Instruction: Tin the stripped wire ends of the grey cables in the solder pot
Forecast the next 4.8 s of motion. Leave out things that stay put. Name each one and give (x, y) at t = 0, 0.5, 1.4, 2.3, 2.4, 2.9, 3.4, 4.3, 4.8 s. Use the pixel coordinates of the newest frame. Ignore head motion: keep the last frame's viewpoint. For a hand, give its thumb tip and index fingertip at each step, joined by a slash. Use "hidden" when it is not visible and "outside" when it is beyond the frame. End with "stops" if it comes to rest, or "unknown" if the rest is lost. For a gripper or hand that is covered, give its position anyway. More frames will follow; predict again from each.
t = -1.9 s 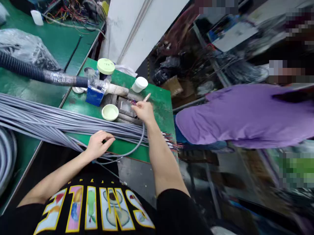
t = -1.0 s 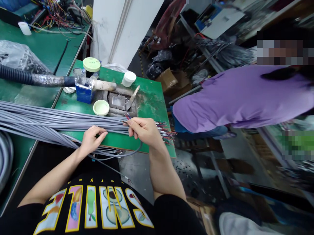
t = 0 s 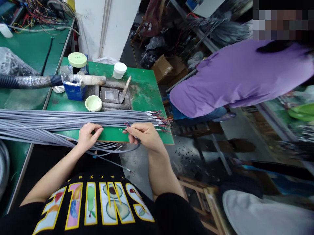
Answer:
grey cable with stripped wire ends: (129, 151) (131, 167) hidden hidden hidden hidden hidden hidden hidden
grey cable with stripped wire ends: hidden (131, 127) (131, 127) (120, 123) (120, 127) (136, 137) (116, 163) (106, 164) (107, 165)
left hand: (102, 128)/(102, 130) (104, 130)/(104, 130) (97, 130)/(99, 128) (109, 132)/(108, 127) (110, 131)/(107, 128) (114, 141)/(112, 143) (120, 133)/(116, 134) (117, 127)/(115, 127) (116, 126)/(114, 125)
right hand: (126, 128)/(129, 140) (143, 138)/(141, 146) (125, 136)/(124, 132) (129, 119)/(128, 115) (128, 124)/(126, 122) (170, 131)/(163, 128) (123, 150)/(116, 149) (122, 137)/(118, 143) (117, 138)/(114, 144)

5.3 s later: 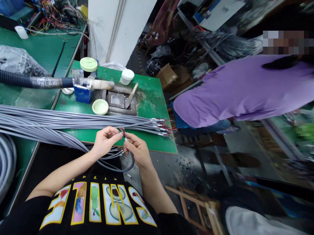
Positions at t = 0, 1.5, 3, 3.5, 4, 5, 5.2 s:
grey cable with stripped wire ends: (125, 170) (125, 151) (128, 142) (131, 140) (131, 140) (123, 143) (125, 142)
left hand: (126, 134)/(118, 136) (88, 120)/(87, 123) (93, 126)/(93, 130) stops
right hand: (122, 142)/(118, 134) (119, 120)/(119, 126) (115, 99)/(116, 102) (122, 101)/(122, 103) (122, 101)/(122, 103) (101, 107)/(103, 109) (106, 104)/(109, 107)

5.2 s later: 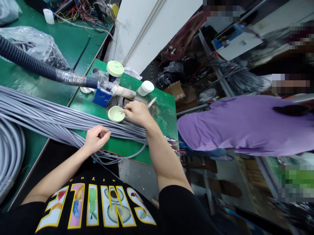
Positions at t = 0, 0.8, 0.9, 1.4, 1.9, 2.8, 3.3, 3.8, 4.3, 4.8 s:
grey cable with stripped wire ends: (136, 154) (138, 152) (138, 151) (143, 157) (137, 179) (135, 185) (136, 187) (130, 182) (133, 181) (132, 178)
left hand: (109, 131)/(108, 135) (109, 131)/(108, 135) (109, 131)/(108, 135) (109, 131)/(107, 134) (135, 144)/(133, 140) (138, 153)/(137, 154) (143, 165)/(138, 171) (136, 162)/(133, 165) (138, 161)/(133, 161) (127, 147)/(126, 146)
right hand: (123, 110)/(124, 113) (136, 110)/(136, 112) (136, 110)/(136, 112) (142, 115)/(144, 122) (133, 139)/(133, 146) (140, 148)/(137, 144) (150, 155)/(145, 155) (190, 145)/(183, 153) (132, 145)/(135, 149) (130, 141)/(130, 144)

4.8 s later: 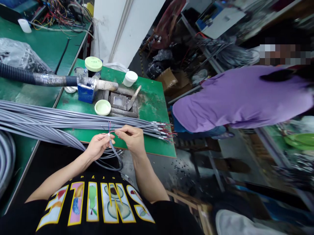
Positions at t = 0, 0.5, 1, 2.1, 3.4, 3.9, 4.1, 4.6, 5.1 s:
grey cable with stripped wire ends: (120, 164) (122, 165) (126, 168) (128, 136) (130, 124) (131, 126) (137, 146) (133, 175) (132, 179)
left hand: (111, 137)/(113, 137) (112, 135)/(113, 136) (107, 128)/(108, 129) (88, 124)/(91, 123) (88, 126)/(90, 124) (88, 126)/(90, 124) (91, 128)/(94, 126) (117, 138)/(119, 144) (117, 140)/(117, 147)
right hand: (114, 131)/(115, 134) (116, 130)/(116, 134) (112, 142)/(104, 139) (109, 93)/(107, 97) (129, 88)/(128, 92) (129, 88)/(127, 93) (137, 99)/(132, 99) (123, 154)/(122, 149) (122, 157)/(120, 152)

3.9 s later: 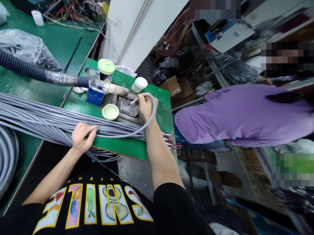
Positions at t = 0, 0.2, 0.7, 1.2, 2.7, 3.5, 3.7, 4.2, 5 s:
grey cable with stripped wire ends: (136, 132) (146, 156) (141, 188) (140, 191) (127, 171) (126, 168) (129, 164) (138, 145) (135, 142)
left hand: (95, 129)/(98, 127) (99, 132)/(103, 130) (126, 146)/(126, 151) (126, 148)/(124, 154) (125, 142)/(121, 140) (123, 140)/(119, 141) (126, 141)/(123, 142) (118, 136)/(119, 138) (118, 136)/(120, 138)
right hand: (140, 94)/(137, 98) (151, 108)/(144, 107) (131, 164)/(132, 159) (129, 165)/(129, 162) (124, 147)/(123, 147) (124, 140)/(123, 145) (128, 137)/(127, 142) (136, 109)/(138, 112) (132, 108)/(132, 109)

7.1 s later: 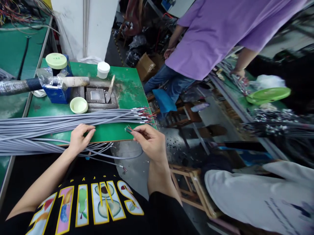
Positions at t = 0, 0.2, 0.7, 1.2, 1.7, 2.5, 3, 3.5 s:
grey cable with stripped wire ends: (129, 157) (131, 167) hidden hidden hidden hidden hidden hidden
grey cable with stripped wire ends: hidden hidden hidden (113, 132) (106, 130) (116, 126) (122, 159) (118, 171)
left hand: (95, 129)/(96, 129) (92, 129)/(93, 129) (98, 126)/(97, 125) (97, 136)/(96, 136) (87, 126)/(86, 126) (93, 136)/(93, 131) (99, 140)/(101, 132) (108, 147)/(106, 152)
right hand: (132, 131)/(132, 133) (135, 139)/(136, 142) (111, 153)/(109, 153) (130, 125)/(125, 125) (123, 127)/(125, 135) (159, 113)/(150, 112) (125, 134)/(117, 139) (113, 163)/(105, 171)

